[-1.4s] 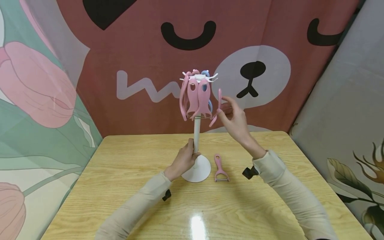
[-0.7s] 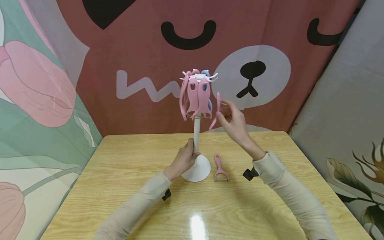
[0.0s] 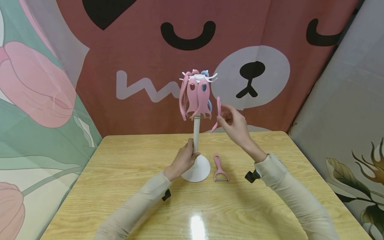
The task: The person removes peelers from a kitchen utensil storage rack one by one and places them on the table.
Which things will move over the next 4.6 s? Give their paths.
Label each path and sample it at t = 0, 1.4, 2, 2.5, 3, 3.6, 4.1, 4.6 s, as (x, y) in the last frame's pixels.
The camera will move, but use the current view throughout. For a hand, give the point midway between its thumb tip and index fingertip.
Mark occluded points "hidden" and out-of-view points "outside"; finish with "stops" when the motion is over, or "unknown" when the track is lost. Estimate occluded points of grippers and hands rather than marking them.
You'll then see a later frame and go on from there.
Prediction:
pink peeler: (218, 115) (221, 123) (221, 126) (222, 129) (222, 132) (222, 135) (223, 136) (224, 139)
right hand: (221, 112) (224, 120) (223, 123) (225, 125) (225, 128) (225, 131) (225, 132) (226, 135)

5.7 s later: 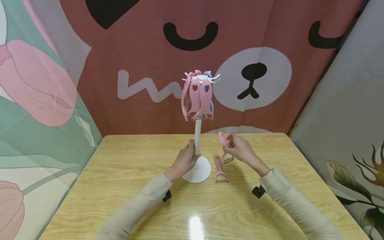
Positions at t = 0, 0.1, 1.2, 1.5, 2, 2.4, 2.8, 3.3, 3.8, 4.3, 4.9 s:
pink peeler: (226, 147) (226, 148) (227, 155) (227, 156) (228, 158) (228, 160) (228, 161) (231, 163) (232, 165) (234, 167) (234, 168)
right hand: (228, 144) (228, 145) (229, 152) (229, 153) (229, 155) (229, 157) (230, 159) (232, 161) (233, 162) (235, 165) (237, 167)

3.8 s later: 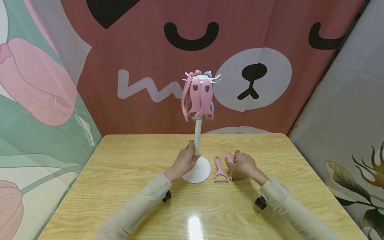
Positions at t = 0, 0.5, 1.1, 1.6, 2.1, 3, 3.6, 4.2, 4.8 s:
right hand: (233, 162) (235, 165) (236, 168) (236, 166) (235, 161) (233, 159) (231, 158) (231, 154) (231, 148)

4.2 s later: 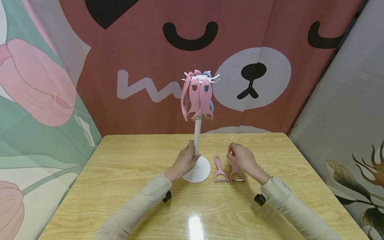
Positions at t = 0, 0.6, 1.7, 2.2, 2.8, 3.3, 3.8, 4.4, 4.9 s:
right hand: (231, 153) (231, 148) (231, 138) (230, 134) (227, 128) (224, 125) (220, 118) (217, 108) (214, 101)

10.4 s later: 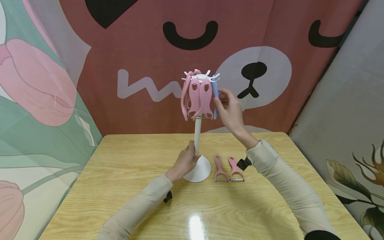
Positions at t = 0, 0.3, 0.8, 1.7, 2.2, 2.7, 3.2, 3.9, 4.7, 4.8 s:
blue peeler: (216, 97) (216, 98) (216, 99) (218, 102) (219, 107) (221, 111) (222, 113) (225, 118) (227, 121) (227, 121)
right hand: (218, 94) (218, 95) (218, 97) (220, 100) (222, 104) (223, 108) (224, 111) (227, 115) (229, 119) (229, 119)

